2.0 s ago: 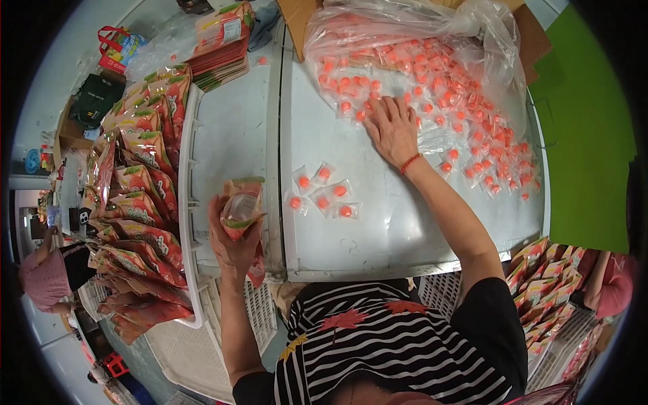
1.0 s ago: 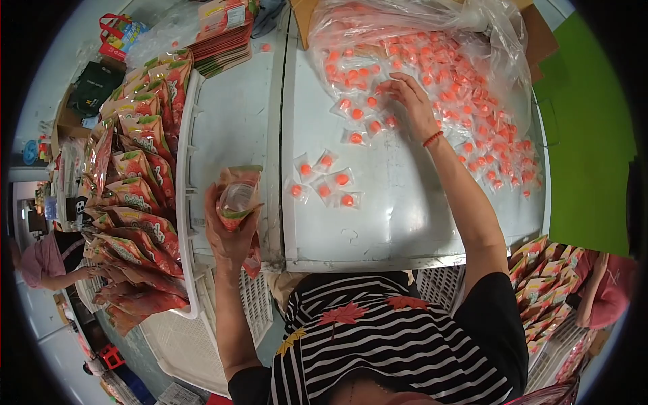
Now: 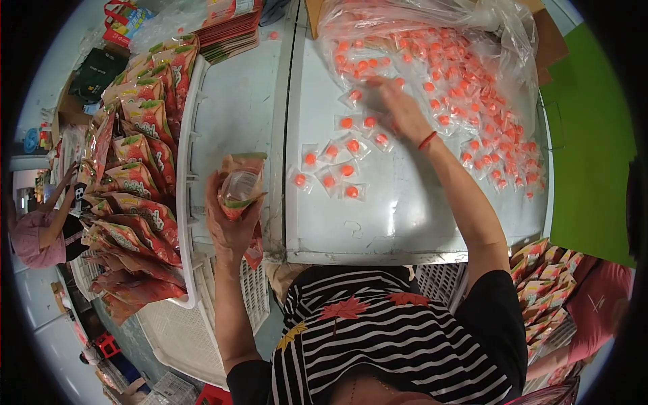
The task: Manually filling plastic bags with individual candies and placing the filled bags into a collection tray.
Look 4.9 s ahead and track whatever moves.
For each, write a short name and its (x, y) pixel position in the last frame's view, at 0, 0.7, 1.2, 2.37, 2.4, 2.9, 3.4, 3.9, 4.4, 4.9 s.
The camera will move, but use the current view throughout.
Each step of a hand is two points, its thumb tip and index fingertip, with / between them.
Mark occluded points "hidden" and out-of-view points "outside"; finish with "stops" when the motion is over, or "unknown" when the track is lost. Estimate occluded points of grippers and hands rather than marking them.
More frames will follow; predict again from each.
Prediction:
red printed fudge pouch: (242, 193) (243, 194) (241, 194) (236, 195) (236, 195) (250, 204) (266, 168) (274, 163) (235, 174) (257, 175)
handful of wrapped orange candies: hidden hidden (359, 98) (359, 98) (359, 98) (348, 132) (321, 113) (267, 169) hidden hidden
left hand: (255, 200)/(214, 170) (257, 202)/(216, 172) (254, 200)/(214, 172) (250, 201)/(208, 173) (250, 201)/(208, 173) (267, 211)/(216, 181) (303, 180)/(252, 142) (306, 171)/(260, 136) (266, 177)/(194, 162) (286, 184)/(234, 156)
right hand: (383, 92)/(375, 82) (369, 81)/(369, 66) (412, 78)/(408, 70) (420, 68)/(401, 65) (417, 71)/(400, 68) (350, 136)/(345, 116) (350, 82)/(345, 89) (304, 121)/(300, 118) (326, 207)/(324, 160) (337, 165)/(343, 160)

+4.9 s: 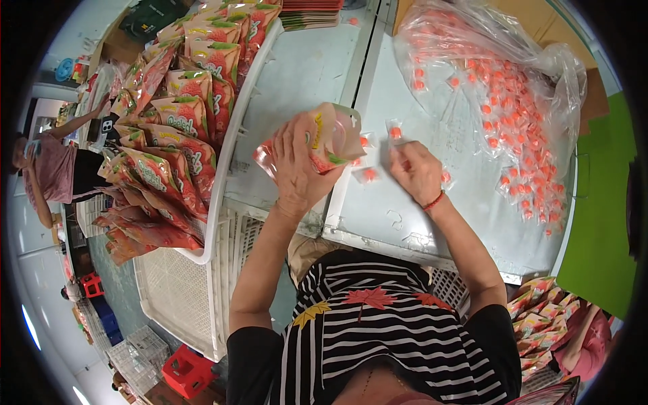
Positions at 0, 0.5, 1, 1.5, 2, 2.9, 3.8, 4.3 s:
red printed fudge pouch: (319, 142) (327, 147) (316, 149) (288, 133) (267, 152) (312, 145) (284, 146) (312, 126)
handful of wrapped orange candies: (405, 162) (361, 142) hidden hidden hidden hidden hidden hidden
handful of wrapped orange candies: (363, 162) (363, 162) (363, 162) (363, 162) (359, 155) (364, 94) hidden hidden
left hand: (343, 159)/(305, 116) (360, 166)/(340, 116) (363, 152)/(323, 104) (323, 146)/(255, 110) (296, 162)/(227, 133) (346, 160)/(298, 119) (320, 157)/(247, 128) (347, 145)/(274, 111)
right hand: (392, 154)/(399, 151) (359, 127)/(358, 118) (321, 103)/(329, 95) (420, 129)/(424, 115) (370, 163)/(379, 127) (387, 71)/(374, 77) (339, 95)/(344, 74) (362, 72)/(363, 57)

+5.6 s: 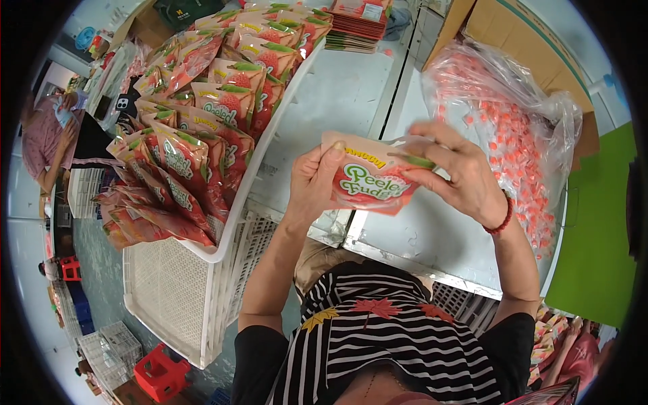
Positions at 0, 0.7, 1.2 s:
red printed fudge pouch: (372, 176) (382, 198) (362, 200)
left hand: (338, 148)/(357, 148) (369, 169)/(373, 163) (340, 173)/(347, 168)
right hand: (408, 171)/(415, 156) (398, 185)/(413, 176) (394, 202)/(406, 185)

